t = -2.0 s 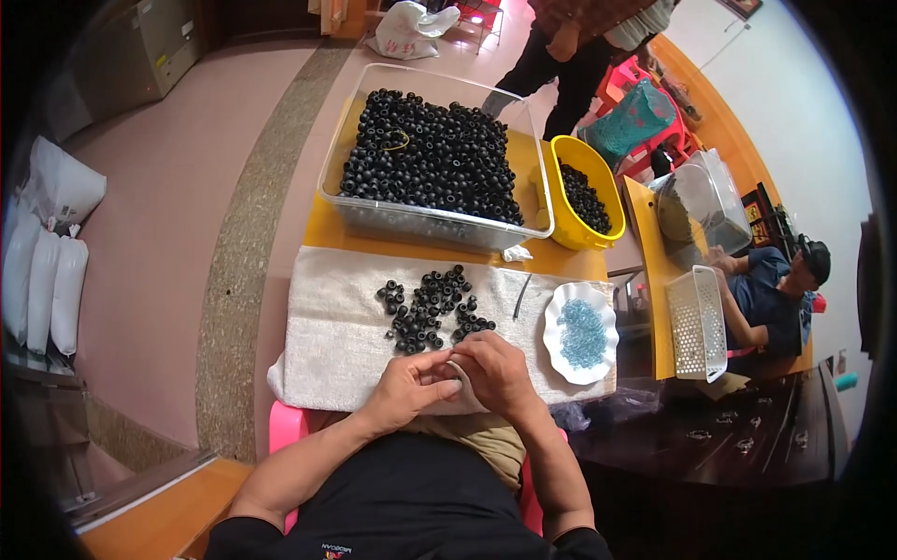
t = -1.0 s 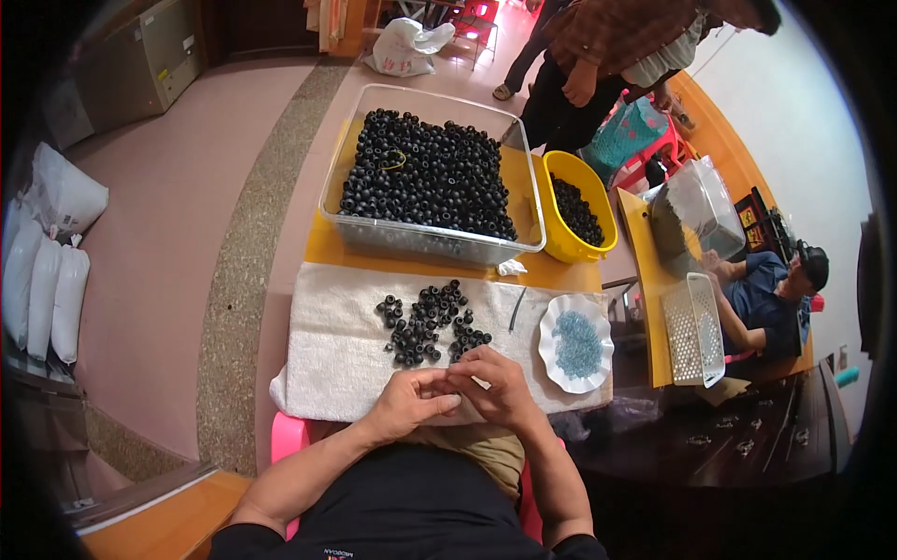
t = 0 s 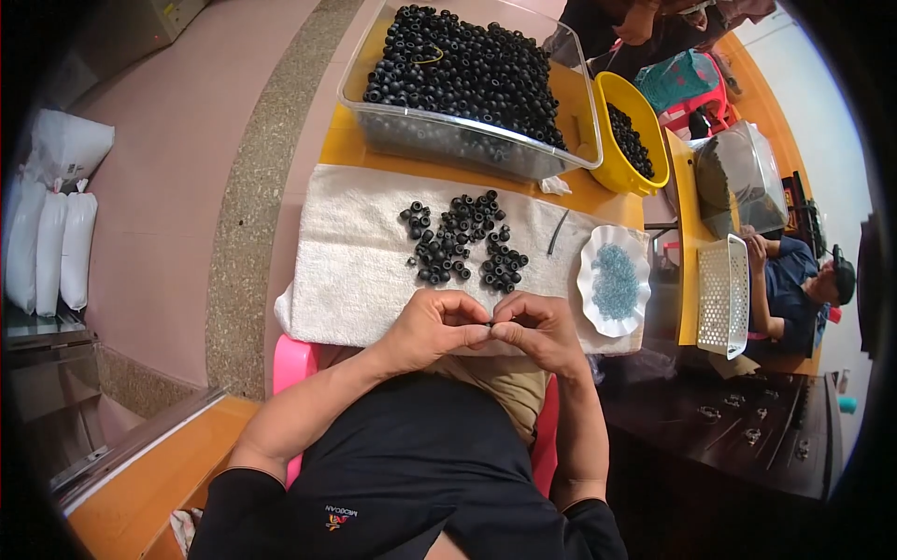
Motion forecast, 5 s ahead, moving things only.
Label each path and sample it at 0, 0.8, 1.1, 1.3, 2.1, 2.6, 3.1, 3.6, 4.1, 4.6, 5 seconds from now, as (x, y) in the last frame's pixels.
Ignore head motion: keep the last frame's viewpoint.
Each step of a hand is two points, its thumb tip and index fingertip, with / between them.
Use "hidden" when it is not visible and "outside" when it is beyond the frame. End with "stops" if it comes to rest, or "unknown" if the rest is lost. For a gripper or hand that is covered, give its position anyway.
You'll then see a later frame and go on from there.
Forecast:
black plastic bead: (491, 325) (485, 308) (484, 304) (483, 306) (474, 301) (482, 312) (494, 336) (617, 238) (659, 169) (661, 175) hidden
left hand: (482, 331)/(487, 320) (480, 315)/(478, 304) (481, 315)/(478, 301) (480, 314)/(474, 301) (468, 310)/(463, 297) (475, 321)/(471, 309) (483, 337)/(485, 327) (481, 337)/(484, 327) (478, 344)/(482, 332) stops
right hand: (494, 330)/(497, 326) (485, 326)/(493, 305) (475, 324)/(493, 300) (476, 320)/(491, 299) (474, 314)/(488, 299) (477, 322)/(494, 300) (487, 341)/(506, 312) (609, 241)/(622, 229) (651, 173)/(661, 162) (656, 177)/(664, 167) (661, 153)/(669, 145)

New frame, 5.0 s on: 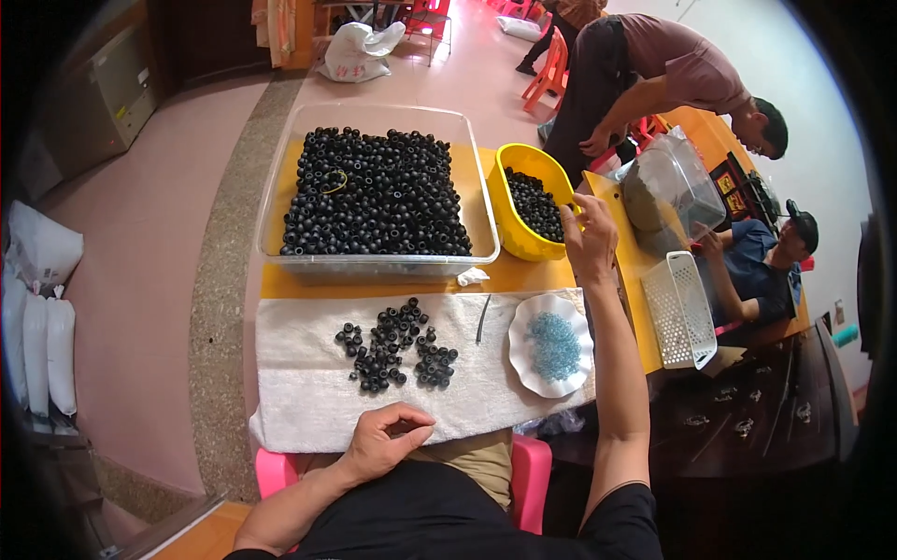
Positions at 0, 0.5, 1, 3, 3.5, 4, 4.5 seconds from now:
black plastic bead: hidden hidden (420, 341) (416, 403) (417, 405) (412, 410) (411, 411)
left hand: (425, 433)/(428, 424) (433, 433)/(433, 423) (436, 431)/(434, 423) (408, 405)/(411, 400) (409, 408)/(410, 401) (407, 410)/(405, 404) (405, 411)/(400, 403)
right hand: (569, 209)/(576, 198) (514, 299)/(513, 290) (430, 350)/(428, 338) (422, 414)/(423, 402) (424, 416)/(423, 406) (423, 420)/(423, 409) (417, 422)/(421, 411)

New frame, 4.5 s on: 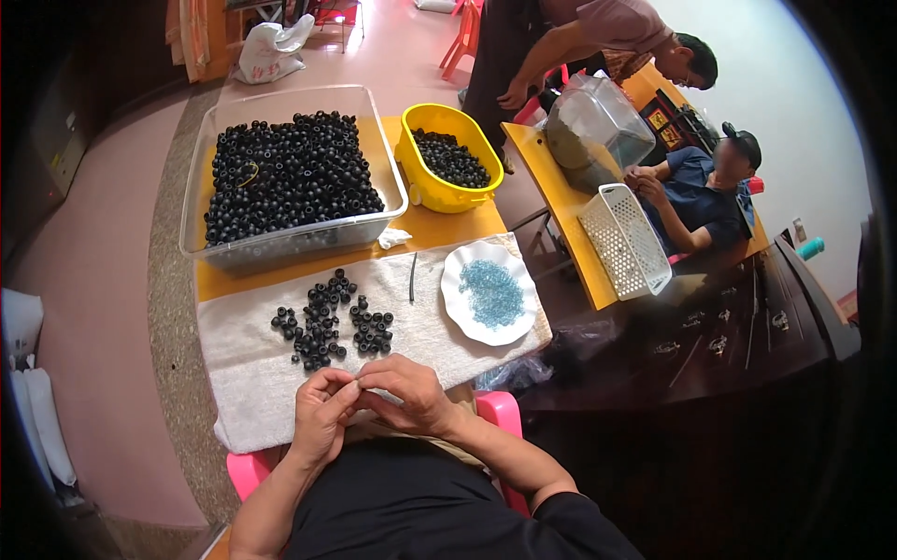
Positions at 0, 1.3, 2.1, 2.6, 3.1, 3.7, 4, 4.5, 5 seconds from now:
black plastic bead: (357, 384) (366, 384) (374, 387) stops
left hand: (353, 386)/(347, 379) (360, 388)/(358, 380) (368, 392)/(366, 384) stops
right hand: (366, 394)/(365, 381) (470, 315)/(470, 307) (467, 296)/(466, 286) (470, 299)/(468, 293) (474, 281)/(473, 271) (472, 288)/(468, 279) (468, 288)/(468, 284) (475, 284)/(471, 280) (480, 285)/(479, 275)

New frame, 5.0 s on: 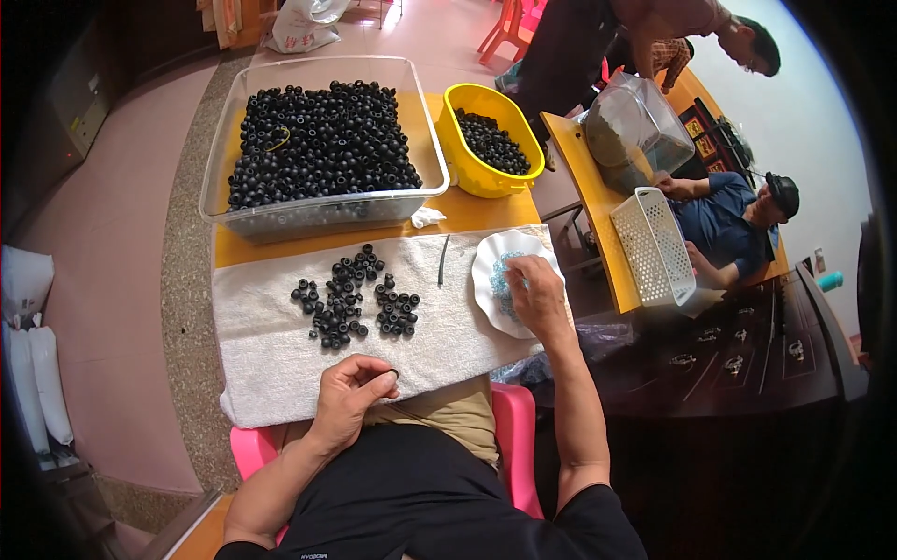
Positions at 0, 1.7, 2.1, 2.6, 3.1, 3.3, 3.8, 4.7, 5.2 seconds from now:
black plastic bead: (394, 374) (399, 387) (404, 385) (405, 382) (411, 390) (410, 386) (407, 380) (394, 365) (389, 362)
small blue translucent bead: (506, 270) (401, 383) (404, 381) (406, 378) hidden hidden hidden hidden hidden
black plastic bead: hidden hidden hidden hidden hidden hidden (365, 294) (390, 308) (387, 337)
left hand: (388, 377)/(387, 369) (390, 383)/(397, 383) (394, 381)/(400, 381) (394, 381)/(400, 376) (400, 388)/(405, 384) (399, 386)/(405, 379) (399, 385)/(409, 374) (386, 370)/(394, 359) (385, 369)/(389, 343)
right hand: (510, 274)/(511, 264) (405, 386)/(408, 379) (411, 384)/(413, 378) (411, 383)/(418, 376) (408, 384)/(412, 370) (413, 363)/(417, 351) (373, 299)/(367, 289) (400, 314)/(392, 303) (395, 344)/(392, 331)

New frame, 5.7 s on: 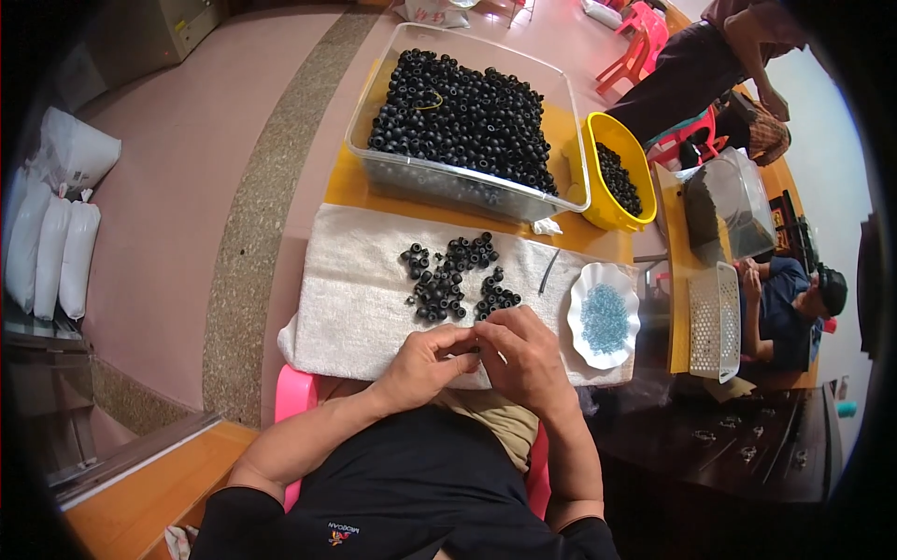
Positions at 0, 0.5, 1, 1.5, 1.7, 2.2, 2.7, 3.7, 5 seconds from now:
left hand: (476, 359)/(486, 335) (473, 356)/(483, 335) (471, 353)/(483, 327) (468, 353)/(479, 329) (471, 355)/(478, 335) (474, 360)/(476, 345) (472, 358)/(472, 346) (476, 369)/(470, 352) (474, 375)/(465, 361)
right hand: (486, 339)/(482, 329) (485, 341)/(487, 334) (481, 340)/(479, 332) (480, 345)/(479, 337) (483, 355)/(486, 344) (487, 361)/(490, 351) (487, 357)/(485, 346) (474, 370)/(496, 340) (466, 374)/(481, 353)

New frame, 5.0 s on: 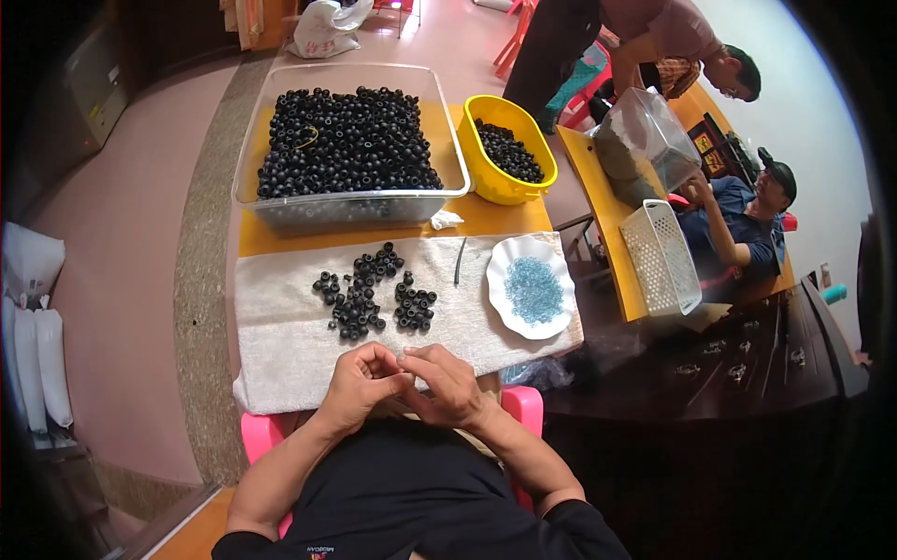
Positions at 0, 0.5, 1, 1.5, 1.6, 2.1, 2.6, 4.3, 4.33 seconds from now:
black plastic bead: hidden hidden (439, 344) (534, 189) (547, 166) hidden hidden hidden hidden
left hand: (409, 380)/(397, 368) (407, 379)/(396, 366) (407, 375)/(400, 364) (409, 377)/(404, 368) (409, 377)/(406, 369) (414, 379)/(412, 370) (411, 373)/(409, 367) (396, 353)/(391, 346) (395, 352)/(391, 344)
right hand: (402, 381)/(403, 357) (404, 383)/(407, 358) (437, 351)/(441, 328) (535, 200)/(540, 186) (544, 171)/(548, 157) (459, 268)/(457, 255) (402, 281)/(397, 268) (405, 314)/(401, 298) (405, 319)/(401, 303)

